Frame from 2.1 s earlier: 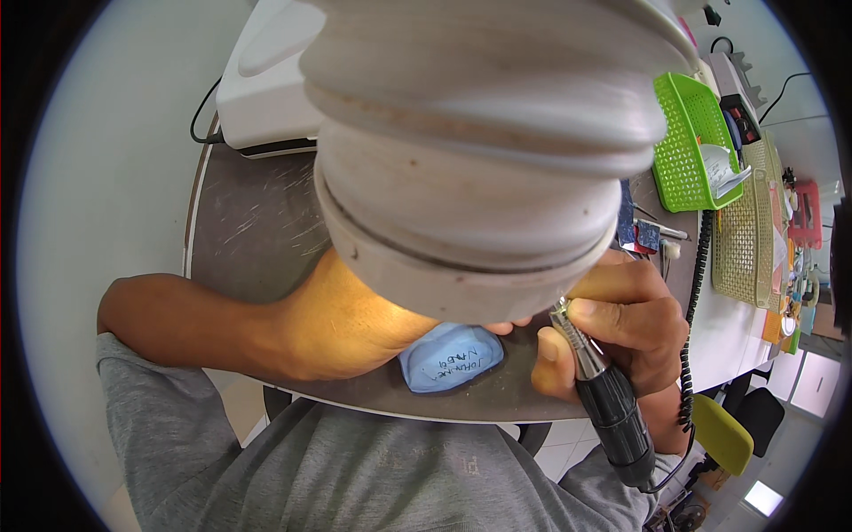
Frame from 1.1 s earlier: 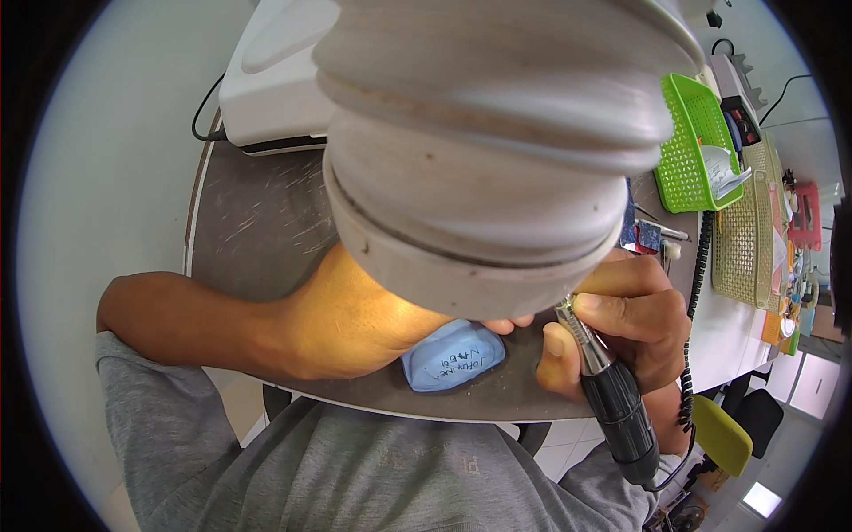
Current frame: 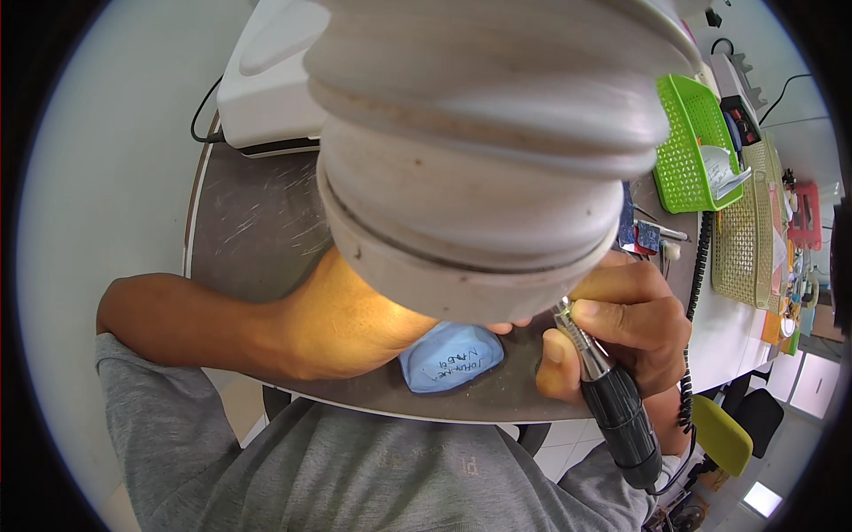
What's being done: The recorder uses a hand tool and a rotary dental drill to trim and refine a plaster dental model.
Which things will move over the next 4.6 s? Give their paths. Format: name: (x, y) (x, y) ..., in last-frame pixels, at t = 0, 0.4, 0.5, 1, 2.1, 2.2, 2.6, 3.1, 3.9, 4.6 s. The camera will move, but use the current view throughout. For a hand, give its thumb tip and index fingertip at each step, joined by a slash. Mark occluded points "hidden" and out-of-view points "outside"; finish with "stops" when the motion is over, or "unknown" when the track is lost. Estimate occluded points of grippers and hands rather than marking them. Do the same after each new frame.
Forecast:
black and silver rotary dental drill: (611, 395) (608, 396) (604, 401) (633, 386) (677, 300) (667, 305) (627, 352) (603, 369) (596, 367) (590, 368)
left hand: (504, 271)/(512, 263) (509, 272)/(514, 267) (504, 273)/(510, 266) (505, 280)/(518, 287) (494, 169)/(510, 148) (496, 181)/(511, 161) (499, 221)/(513, 213) (498, 242)/(518, 217) (496, 237)/(515, 223) (496, 235)/(520, 226)
right hand: (533, 342)/(585, 302) (532, 341)/(583, 305) (529, 343)/(580, 307) (557, 329)/(619, 290) (616, 223)/(636, 192) (590, 228)/(624, 197) (554, 275)/(603, 245) (521, 302)/(587, 267) (516, 300)/(576, 273) (513, 297)/(571, 267)

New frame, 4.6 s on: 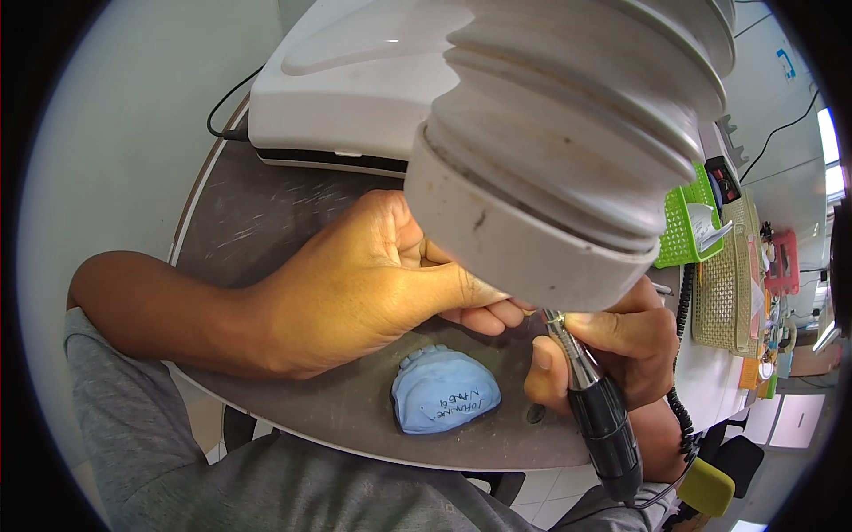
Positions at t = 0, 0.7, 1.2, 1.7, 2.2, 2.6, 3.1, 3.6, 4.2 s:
black and silver rotary dental drill: (595, 404) (603, 408) (594, 405) (599, 388) (593, 401) (605, 390) (597, 400) stops
right hand: (516, 341)/(577, 309) (519, 342)/(578, 312) (514, 337)/(574, 308) (520, 326)/(585, 297) (515, 333)/(571, 306) (528, 330)/(593, 294) (518, 339)/(578, 307) (533, 341)/(581, 303) (530, 339)/(584, 303)

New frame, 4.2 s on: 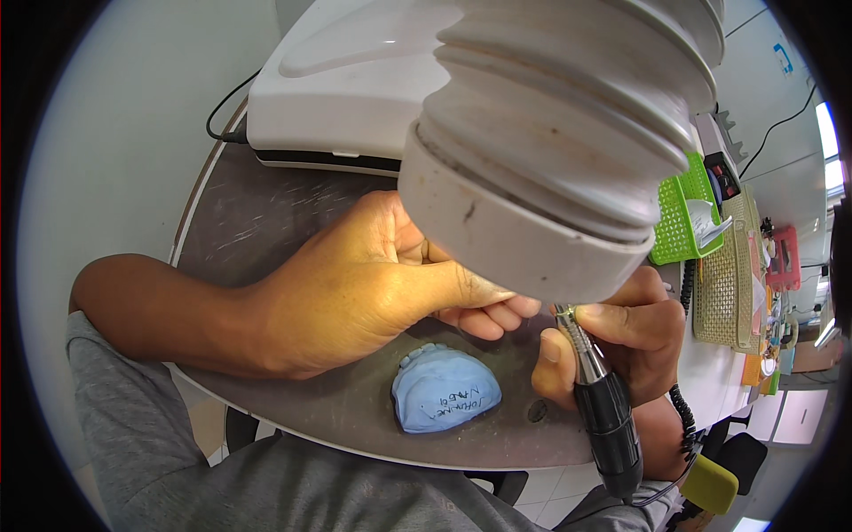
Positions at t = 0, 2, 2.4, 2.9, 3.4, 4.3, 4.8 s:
black and silver rotary dental drill: (602, 399) (617, 400) (616, 402) (607, 407) (608, 404) (612, 413) (610, 400)
left hand: (524, 277)/(539, 281) (521, 278)/(537, 265) (529, 288)/(539, 259) (528, 287)/(541, 263) stops

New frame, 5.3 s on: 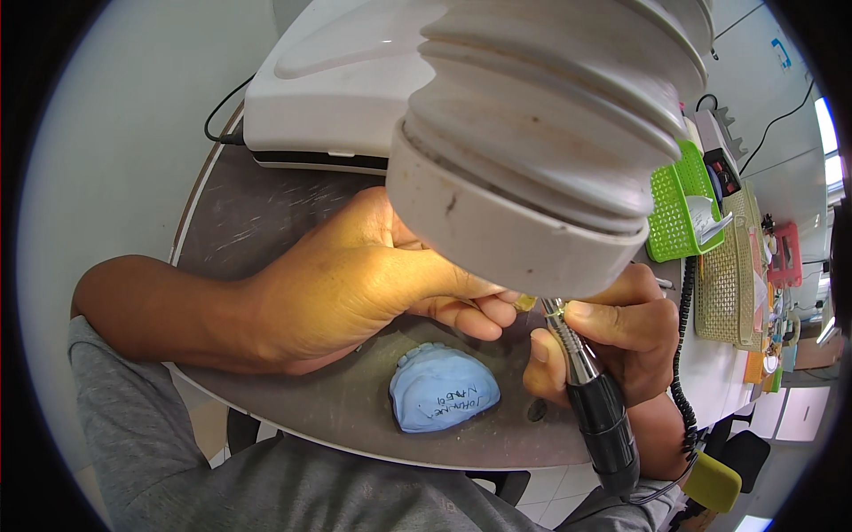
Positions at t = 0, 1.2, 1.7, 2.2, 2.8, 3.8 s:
black and silver rotary dental drill: (594, 396) (605, 394) (604, 396) (593, 398) (600, 394) (647, 376)
left hand: (516, 261)/(527, 261) (517, 280)/(531, 266) (518, 282)/(527, 261) (514, 283)/(529, 262) (517, 277)/(527, 259) (504, 259)/(519, 248)
right hand: (514, 337)/(577, 302) (528, 339)/(586, 302) (534, 335)/(591, 300) (518, 338)/(580, 302) (517, 337)/(583, 297) (557, 315)/(620, 267)

